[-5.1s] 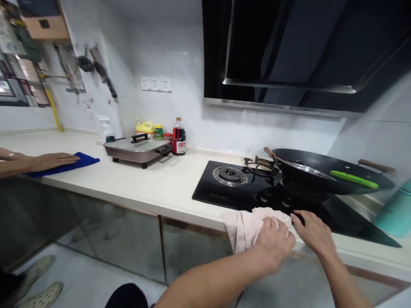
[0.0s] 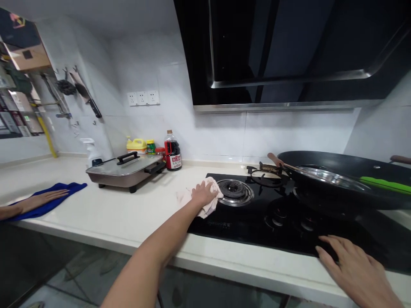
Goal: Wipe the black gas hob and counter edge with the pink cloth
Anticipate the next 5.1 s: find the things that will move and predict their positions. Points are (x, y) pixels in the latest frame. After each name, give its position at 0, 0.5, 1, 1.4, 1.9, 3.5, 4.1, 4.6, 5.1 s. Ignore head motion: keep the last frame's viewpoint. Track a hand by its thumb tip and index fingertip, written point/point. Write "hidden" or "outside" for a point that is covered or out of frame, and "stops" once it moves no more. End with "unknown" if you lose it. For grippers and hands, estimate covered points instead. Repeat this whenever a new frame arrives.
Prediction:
pink cloth: (204, 197) (214, 213) (250, 209) (258, 195) (250, 209) (213, 187) (224, 176) (247, 183) (258, 195)
left hand: (217, 192)/(211, 184) (230, 209)/(228, 203) (268, 203)/(266, 196) (270, 188)/(261, 181) (264, 209)/(261, 195) (221, 183)/(218, 180) (236, 175)/(233, 173) (260, 183)/(257, 181) (260, 204)/(262, 197)

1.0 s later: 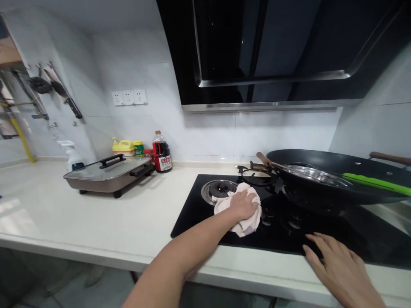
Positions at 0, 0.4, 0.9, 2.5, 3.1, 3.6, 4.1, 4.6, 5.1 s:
pink cloth: (240, 210) (249, 195) (240, 210) (204, 189) (215, 177) (238, 184) (248, 195) (249, 194) (242, 184)
left hand: (258, 203)/(256, 196) (260, 188)/(251, 181) (253, 209)/(251, 195) (211, 184)/(208, 181) (227, 175)/(224, 173) (250, 183)/(248, 181) (249, 205)/(252, 198) (243, 194)/(246, 184) (237, 181)/(235, 175)

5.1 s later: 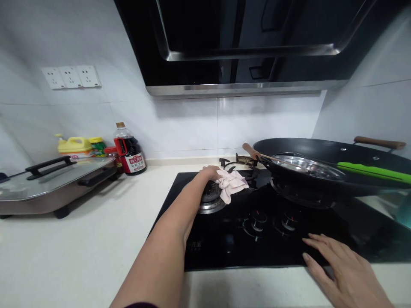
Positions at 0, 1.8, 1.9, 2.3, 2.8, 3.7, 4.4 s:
pink cloth: (227, 181) (189, 210) (189, 210) (190, 211) (228, 205) (264, 198) (228, 236)
left hand: (222, 178)/(219, 172) (206, 201)/(194, 202) unknown

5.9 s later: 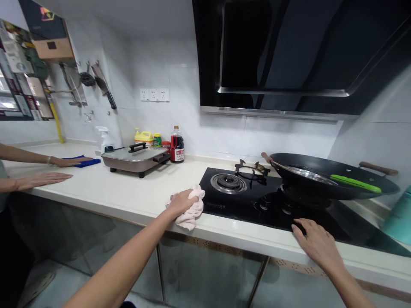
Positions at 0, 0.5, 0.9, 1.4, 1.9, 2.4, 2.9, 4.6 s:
pink cloth: (188, 207) (222, 217) (249, 227) (249, 237) (196, 227) (147, 216) (191, 226) (235, 214)
left hand: (198, 197)/(197, 196) (238, 217)/(235, 208) (267, 241)/(266, 225) (265, 262)/(266, 239) (200, 242)/(206, 217) (144, 224)/(151, 205) (196, 239)/(198, 216) (195, 200)/(196, 201)
right hand: (295, 227)/(295, 222) (295, 226)/(295, 222) (296, 226)/(295, 222) (296, 226)/(295, 222) (296, 227)/(296, 223) (295, 226)/(294, 221) (295, 225)/(294, 221) (250, 196)/(253, 194)

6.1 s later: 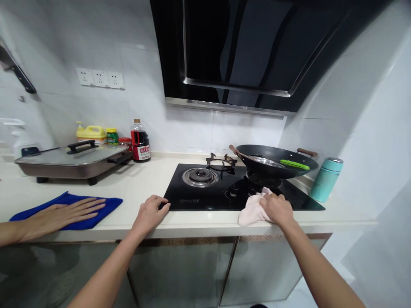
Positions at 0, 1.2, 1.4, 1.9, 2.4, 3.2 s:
pink cloth: (257, 209) (273, 195) (255, 189) (243, 185) (227, 183) (216, 189)
right hand: (263, 200)/(263, 200) (259, 184)/(266, 190) (247, 179)/(252, 184) (242, 185)/(242, 184) (223, 183)/(221, 182) (204, 190)/(214, 182)

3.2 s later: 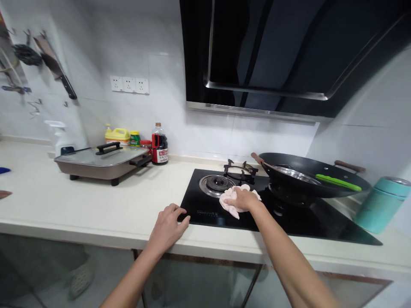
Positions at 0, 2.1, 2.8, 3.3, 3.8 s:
pink cloth: (236, 199) (290, 207) (268, 199) (262, 198) (258, 194)
right hand: (224, 200)/(234, 191) (283, 197)/(287, 195) (265, 198)/(263, 198) (269, 209)/(259, 195) (263, 203)/(257, 193)

